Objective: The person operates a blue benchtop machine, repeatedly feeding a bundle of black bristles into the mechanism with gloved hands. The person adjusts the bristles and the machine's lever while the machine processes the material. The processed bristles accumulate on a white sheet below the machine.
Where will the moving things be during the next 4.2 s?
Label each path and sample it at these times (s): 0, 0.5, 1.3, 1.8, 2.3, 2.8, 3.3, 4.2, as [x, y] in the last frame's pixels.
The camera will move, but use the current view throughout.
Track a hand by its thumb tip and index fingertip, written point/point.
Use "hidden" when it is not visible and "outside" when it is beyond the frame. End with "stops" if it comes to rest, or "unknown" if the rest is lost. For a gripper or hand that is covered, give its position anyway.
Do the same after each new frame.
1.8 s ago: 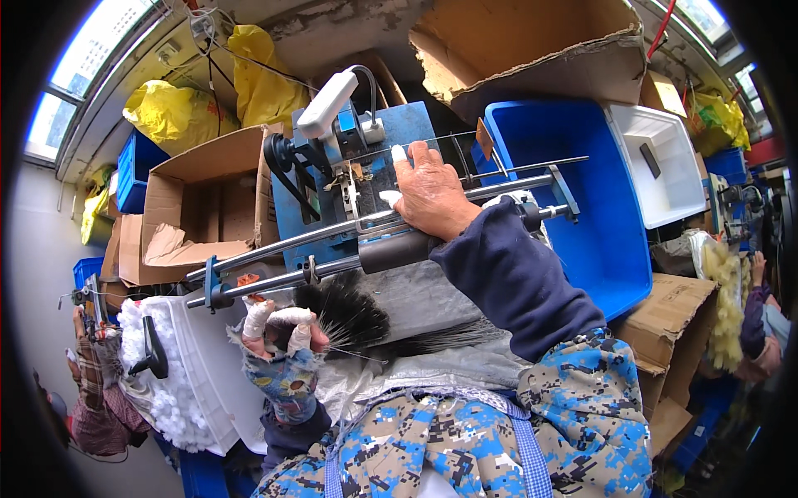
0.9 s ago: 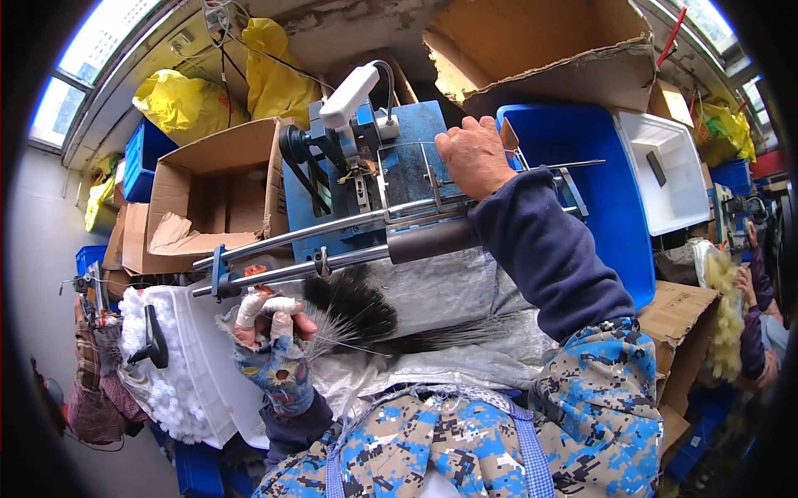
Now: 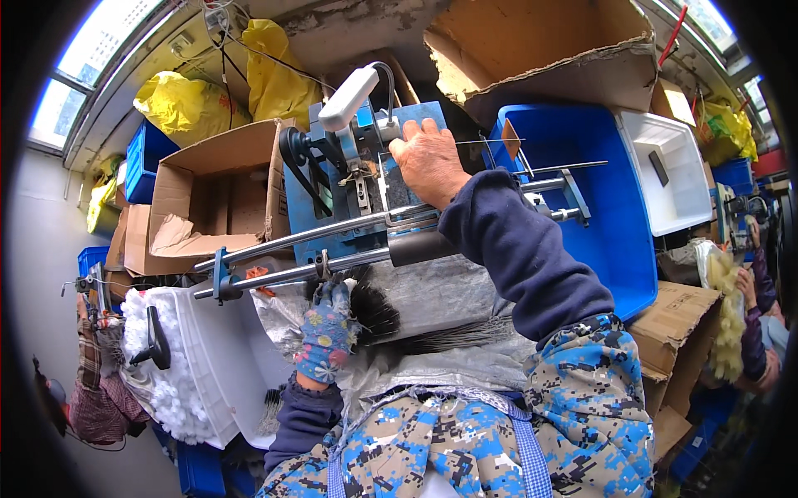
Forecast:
sliding carriage with grey handle: [421, 247] [421, 247] [419, 245] [399, 250] [418, 246] stops
bundle of black wire-stem bristle brushes: [339, 311] [324, 321] [302, 325] [303, 320] [285, 322] [247, 337] [335, 319] [310, 318]
left hand: [349, 321]/[346, 282] [333, 324]/[327, 287] [307, 321]/[259, 286] [309, 315]/[260, 280] [292, 314]/[253, 289] [237, 327]/[216, 311] [341, 321]/[329, 290] [309, 315]/[285, 287]
right hand: [408, 156]/[404, 153] [405, 159]/[400, 154] [407, 163]/[408, 142] [392, 198]/[405, 156] [416, 192]/[425, 161] [474, 233]/[471, 228] [419, 209]/[403, 196] [403, 158]/[396, 154]

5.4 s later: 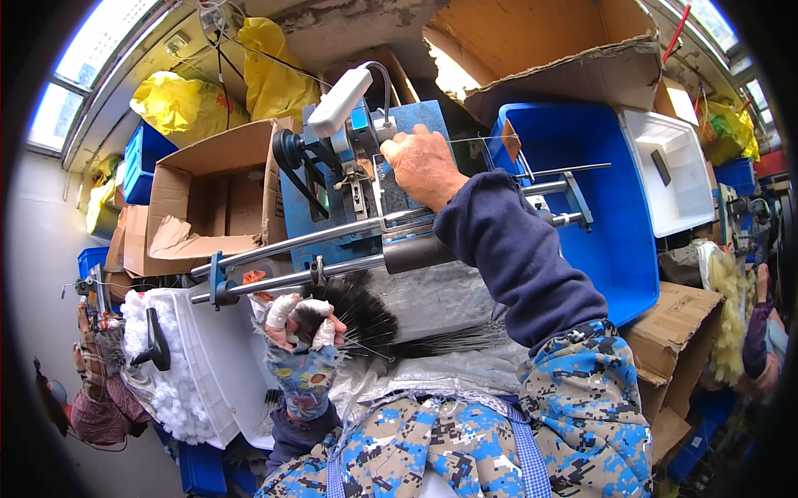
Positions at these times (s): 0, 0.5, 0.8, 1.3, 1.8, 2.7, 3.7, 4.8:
sliding carriage with grey handle: [418, 254] [420, 252] [427, 252] [357, 268] [424, 256] [424, 256] [424, 256] [409, 256]
bundle of black wire-stem bristle brushes: [315, 325] [316, 327] [335, 323] [323, 327] [315, 326] [354, 312] [304, 328] [297, 327]
left hand: [326, 321]/[292, 291] [329, 325]/[297, 295] [347, 322]/[314, 291] [337, 324]/[304, 294] [322, 317]/[289, 293] [360, 316]/[360, 282] [316, 322]/[274, 290] [309, 322]/[269, 291]
right hand: [397, 159]/[394, 158] [407, 166]/[407, 143] [420, 195]/[430, 158] [361, 207]/[374, 160] [455, 152]/[451, 143] [412, 156]/[408, 154] [401, 158]/[398, 153] [407, 201]/[418, 166]

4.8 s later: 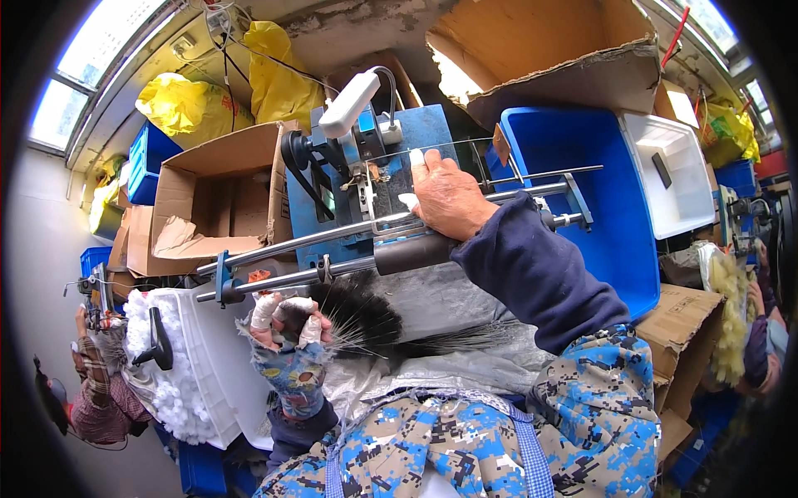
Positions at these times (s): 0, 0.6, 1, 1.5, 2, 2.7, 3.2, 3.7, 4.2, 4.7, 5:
bundle of black wire-stem bristle brushes: [303, 322] [269, 340] [330, 335] [353, 334] [385, 338] [336, 326] [330, 326] [320, 318] [298, 331] [311, 329] [314, 327]
left hand: [315, 318]/[276, 287] [270, 332]/[235, 313] [351, 327]/[329, 312] [358, 334]/[350, 305] [406, 363]/[390, 312] [343, 321]/[327, 288] [331, 319]/[321, 294] [311, 312]/[295, 279] [308, 325]/[253, 293] [322, 328]/[279, 295] [328, 327]/[287, 292]
right hand: [411, 202]/[422, 168] [481, 214]/[476, 213] [400, 319]/[377, 305] [440, 395]/[424, 389] [411, 334]/[390, 345] [429, 210]/[412, 193] [411, 163]/[409, 157] [413, 161]/[410, 156] [404, 158]/[401, 156] stops

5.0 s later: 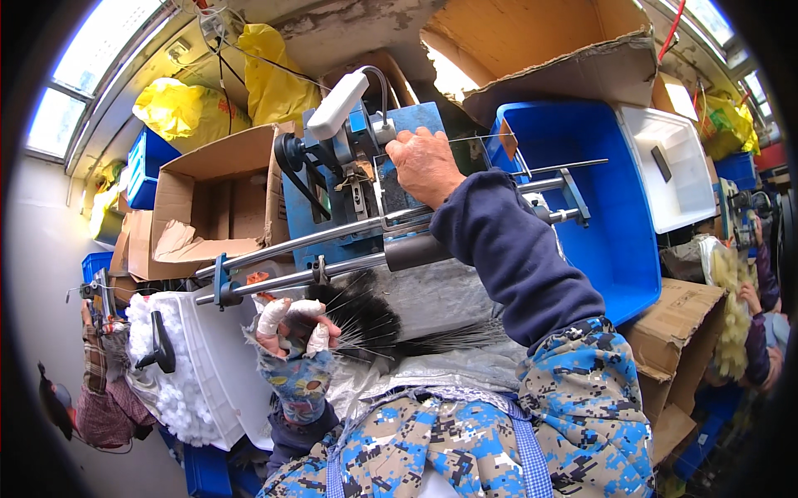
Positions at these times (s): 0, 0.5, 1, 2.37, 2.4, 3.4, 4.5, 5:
bundle of black wire-stem bristle brushes: [309, 329] [316, 328] [316, 326] [284, 347] [276, 347] [345, 323] [295, 333] [299, 329]
left hand: [323, 328]/[281, 294] [329, 326]/[292, 295] [331, 326]/[299, 295] [293, 339]/[261, 322] [286, 337]/[254, 322] [345, 318]/[341, 286] [306, 328]/[244, 304] [311, 326]/[255, 300]
right hand: [400, 161]/[398, 159] [396, 157]/[391, 155] [419, 194]/[426, 155] [471, 189]/[466, 190] [479, 211]/[473, 209] [404, 162]/[401, 157] [401, 162]/[398, 158] [396, 160]/[393, 156]

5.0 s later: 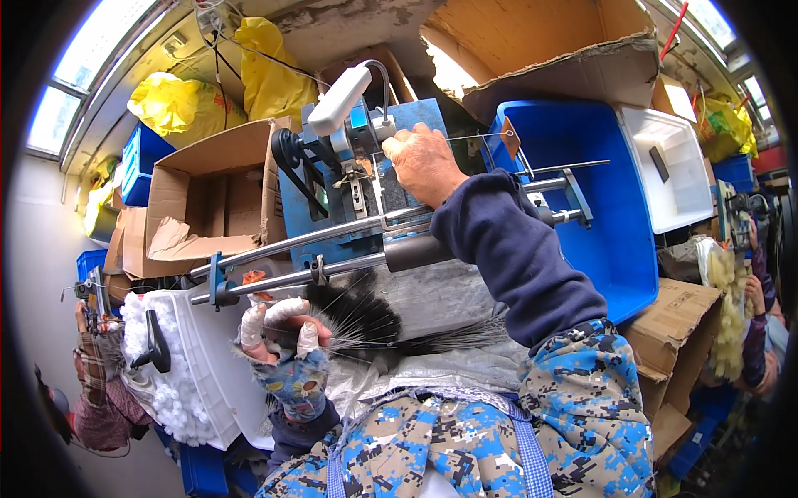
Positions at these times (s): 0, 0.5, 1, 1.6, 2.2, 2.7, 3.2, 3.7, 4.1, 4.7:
sliding carriage with grey handle: [418, 253] [420, 252] [362, 265] [416, 252] stops
bundle of black wire-stem bristle brushes: [298, 332] [296, 333] [313, 336] [309, 334] [354, 343] [346, 309] [290, 325] [296, 326] [301, 327] [314, 322]
left hand: [310, 329]/[252, 302] [308, 330]/[257, 301] [326, 327]/[282, 297] [324, 326]/[288, 300] [373, 334]/[360, 320] [354, 303]/[353, 267] [295, 315]/[260, 288] [307, 320]/[265, 292] [313, 319]/[274, 291] [329, 316]/[296, 289]
right hand: [396, 157]/[393, 153] [419, 190]/[425, 151] [360, 204]/[376, 158] [444, 148]/[440, 134] [381, 366]/[357, 328] [408, 155]/[405, 152] [409, 161]/[407, 156] [408, 159]/[406, 156] [409, 160]/[408, 157] [398, 157]/[399, 149]

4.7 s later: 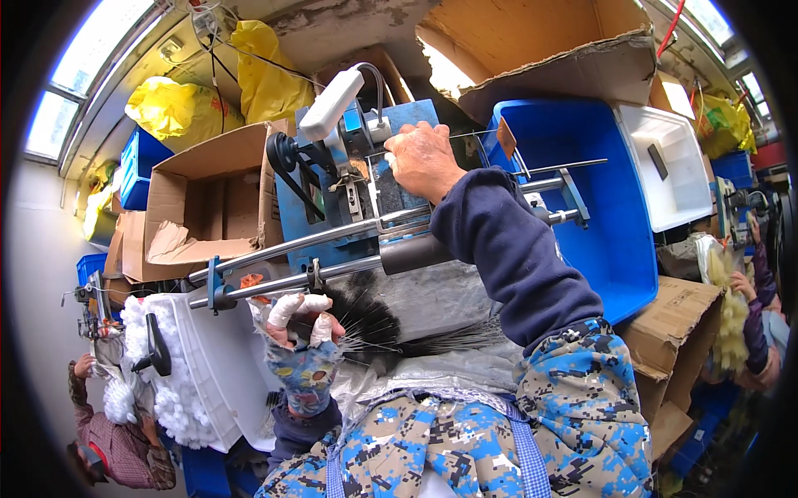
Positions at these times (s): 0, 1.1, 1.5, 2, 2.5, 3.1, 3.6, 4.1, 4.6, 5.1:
sliding carriage with grey handle: [414, 255] [414, 255] [414, 255] [414, 255] [414, 255] [414, 255] [420, 252] [350, 268] [431, 248] [431, 248]
bundle of black wire-stem bristle brushes: [311, 325] [369, 297] [370, 294] [372, 292] [372, 292] [371, 292] [369, 316] [346, 324] [319, 328] [301, 338]
left hand: [326, 319]/[292, 293] [380, 299]/[377, 271] [380, 293]/[378, 268] [381, 291]/[380, 267] [382, 289]/[379, 266] [382, 295]/[378, 269] [376, 315]/[372, 288] [357, 322]/[350, 297] [336, 316]/[323, 296] [315, 328]/[300, 310]
right hand: [394, 158]/[395, 151] [396, 161]/[393, 153] [397, 159]/[393, 152] [397, 160]/[391, 154] [396, 160]/[391, 154] [394, 157]/[391, 156] [418, 194]/[428, 156] [351, 209]/[364, 163] [441, 156]/[440, 130] [475, 288]/[466, 281]

